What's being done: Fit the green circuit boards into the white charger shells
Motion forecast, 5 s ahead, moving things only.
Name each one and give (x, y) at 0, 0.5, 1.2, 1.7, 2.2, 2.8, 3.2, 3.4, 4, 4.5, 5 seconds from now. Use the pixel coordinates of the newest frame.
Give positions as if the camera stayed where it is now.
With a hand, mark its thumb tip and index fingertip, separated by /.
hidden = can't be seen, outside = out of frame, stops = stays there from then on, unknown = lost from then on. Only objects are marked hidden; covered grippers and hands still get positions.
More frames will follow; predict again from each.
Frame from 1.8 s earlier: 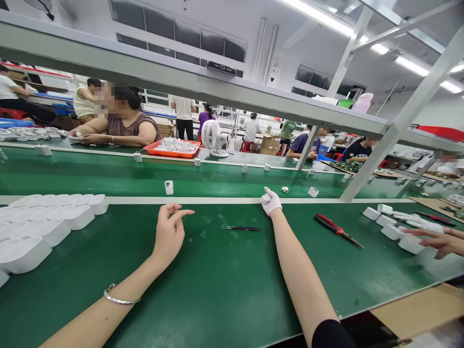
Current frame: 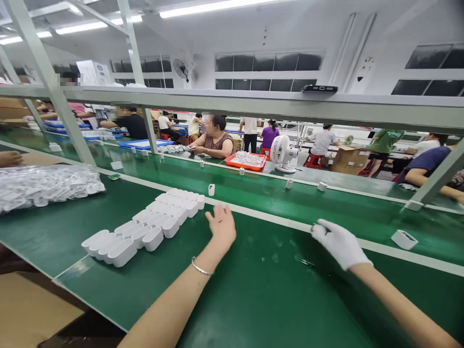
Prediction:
green circuit board with white top: (318, 231) (309, 296) (312, 296) (332, 291) (321, 287) (338, 301) hidden hidden hidden hidden (319, 292)
white charger shell: (199, 201) (195, 202) (254, 228) (284, 262) (285, 269) (294, 280) (300, 290) (301, 289) (303, 291) (300, 290) (290, 276)
left hand: (226, 222)/(228, 206) (202, 209)/(204, 201) (261, 242)/(260, 226) (282, 272)/(302, 255) (285, 278)/(306, 259) (297, 288)/(318, 273) (313, 299)/(322, 282) (312, 298)/(318, 279) (314, 303)/(323, 279) (310, 299)/(325, 281) (296, 294)/(306, 273)
right hand: (319, 230)/(320, 227) (300, 288)/(296, 286) (301, 297)/(301, 294) (312, 286)/(311, 275) (305, 285)/(295, 282) (303, 286)/(305, 255) (315, 276)/(305, 266) (316, 276)/(304, 266) (322, 280)/(304, 259) (319, 280)/(299, 248) (328, 273)/(324, 261)

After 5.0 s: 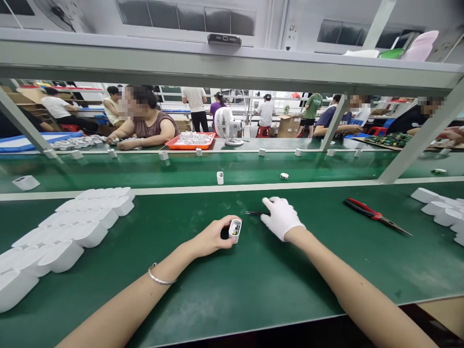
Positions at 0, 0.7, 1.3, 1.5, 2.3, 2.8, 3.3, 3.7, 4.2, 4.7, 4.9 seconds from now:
white charger shell: (235, 229) (234, 224) (232, 224) (233, 224) (235, 226) (234, 225) (234, 226) (233, 226) (233, 226) (229, 226) (224, 228)
black tweezers: (255, 214) (249, 214) (248, 214) (247, 215) (248, 216) (250, 213) (250, 213) (248, 216) (247, 216) (254, 218) (272, 221)
left hand: (236, 240)/(243, 221) (236, 230)/(237, 215) (237, 232)/(239, 219) (237, 232)/(239, 219) (239, 232)/(242, 221) (239, 233)/(241, 222) (238, 233)/(241, 222) (238, 233)/(241, 222) (238, 234)/(241, 222) (234, 237)/(237, 218) (220, 227)/(226, 214)
right hand: (262, 215)/(261, 208) (261, 213)/(258, 215) (260, 213)/(259, 216) (256, 215)/(255, 216) (255, 214)/(255, 217) (260, 211)/(258, 213) (259, 211)/(256, 213) (257, 213)/(255, 215) (255, 214)/(254, 215) (261, 215)/(257, 214) (240, 231)/(230, 218)

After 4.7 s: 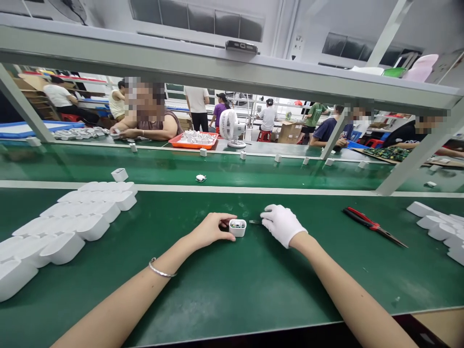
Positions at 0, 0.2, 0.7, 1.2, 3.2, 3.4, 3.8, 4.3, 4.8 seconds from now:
white charger shell: (237, 227) (231, 229) (248, 218) (236, 223) (183, 115) stops
black tweezers: (256, 221) (271, 223) stops
green circuit board with white top: (201, 178) (201, 178) (201, 178) (201, 178) (218, 219) (222, 222) (232, 204) (229, 204) (226, 205)
white charger shell: hidden (126, 200) (126, 200) (126, 200) (126, 200) (148, 197) (200, 191) (220, 204) (221, 203)
left hand: (237, 239)/(240, 220) (223, 228)/(229, 216) (171, 203)/(170, 200) (237, 211)/(239, 221) (146, 195)/(154, 188) unknown
right hand: (264, 219)/(260, 217) (243, 233)/(234, 220) (257, 209)/(253, 211) (248, 221)/(247, 212) (234, 233)/(219, 224) (228, 234)/(229, 212) (234, 219)/(236, 207) (232, 227)/(234, 211) (228, 221)/(224, 211)

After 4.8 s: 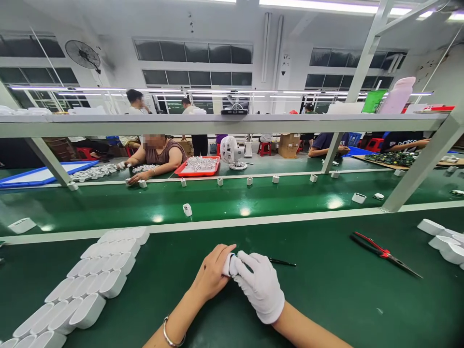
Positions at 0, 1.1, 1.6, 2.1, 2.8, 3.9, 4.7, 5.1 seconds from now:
black tweezers: (281, 262) (281, 262) (281, 262) (281, 262) (281, 262) (251, 265) stops
green circuit board with white top: (233, 266) (235, 255) (235, 247) (233, 253) (235, 264) stops
white charger shell: (229, 265) (230, 258) (228, 254) (230, 259) (235, 264) stops
left hand: (223, 269)/(237, 247) (230, 270)/(238, 257) (227, 265)/(234, 255) (229, 270)/(238, 260) (242, 277)/(245, 262) (241, 279)/(244, 266) stops
right hand: (237, 272)/(232, 261) (238, 273)/(241, 246) (241, 270)/(238, 256) (237, 273)/(231, 265) (241, 258)/(238, 265) (262, 263)/(260, 266) stops

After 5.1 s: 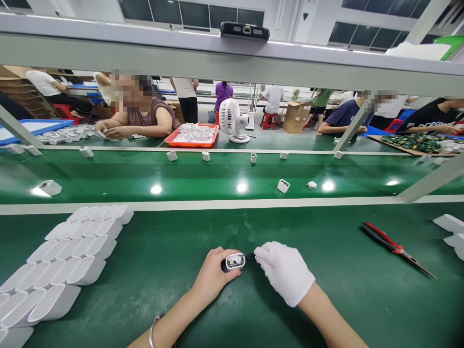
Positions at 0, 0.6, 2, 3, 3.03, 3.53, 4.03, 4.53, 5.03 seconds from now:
black tweezers: (250, 255) (249, 253) (248, 254) (245, 255) (245, 255) (261, 240) (265, 255) stops
white charger shell: (235, 262) (234, 261) (234, 262) (234, 262) (234, 262) (234, 262) (225, 265) (242, 219) (252, 190)
white charger shell: (125, 214) (125, 214) (125, 214) (125, 214) (125, 214) (125, 214) (125, 214) (108, 217) (180, 213)
left hand: (237, 270)/(241, 256) (237, 272)/(241, 257) (237, 272)/(241, 257) (238, 272)/(241, 257) (238, 272)/(241, 256) (238, 276)/(239, 258) (189, 221)/(191, 235) (119, 219)/(125, 216) (177, 216)/(177, 216)
right hand: (264, 257)/(262, 262) (262, 256)/(262, 261) (261, 257)/(259, 262) (263, 255)/(255, 259) (263, 255)/(255, 259) (272, 241)/(272, 247) (233, 262)/(223, 257) (246, 191)/(247, 174) (217, 215)/(220, 212)

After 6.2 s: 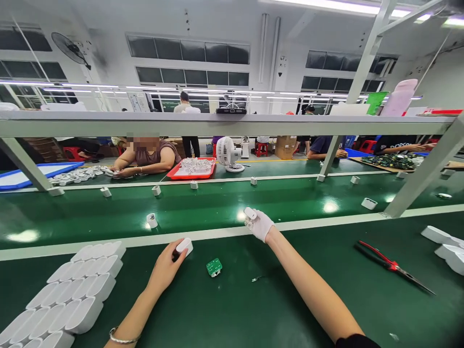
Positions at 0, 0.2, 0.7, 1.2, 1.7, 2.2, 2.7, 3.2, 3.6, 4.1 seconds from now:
white charger shell: (250, 214) (256, 214) (246, 228) (247, 213) (224, 215) stops
green circuit board with white top: (214, 267) (214, 267) (214, 267) (214, 267) (226, 251) (228, 255) (220, 267) (206, 289) (204, 288) (215, 279)
white charger shell: (184, 247) (185, 247) (185, 247) (187, 245) (193, 254) (207, 263) (204, 293) (205, 299) (205, 295) (219, 276)
left hand: (186, 248)/(186, 239) (186, 248)/(186, 240) (186, 248)/(187, 240) (187, 250)/(188, 240) (194, 259)/(197, 252) (203, 270)/(210, 257) (194, 299)/(201, 297) (195, 305)/(193, 296) (200, 296)/(215, 272) (206, 286)/(219, 252)
right hand: (254, 209)/(250, 213) (257, 210)/(249, 214) (247, 232)/(245, 228) (251, 220)/(252, 208) (234, 244)/(233, 251) (235, 260)/(226, 252) (224, 269)/(223, 254) (217, 291)/(205, 293) (214, 289)/(205, 304) (210, 277)/(208, 261)

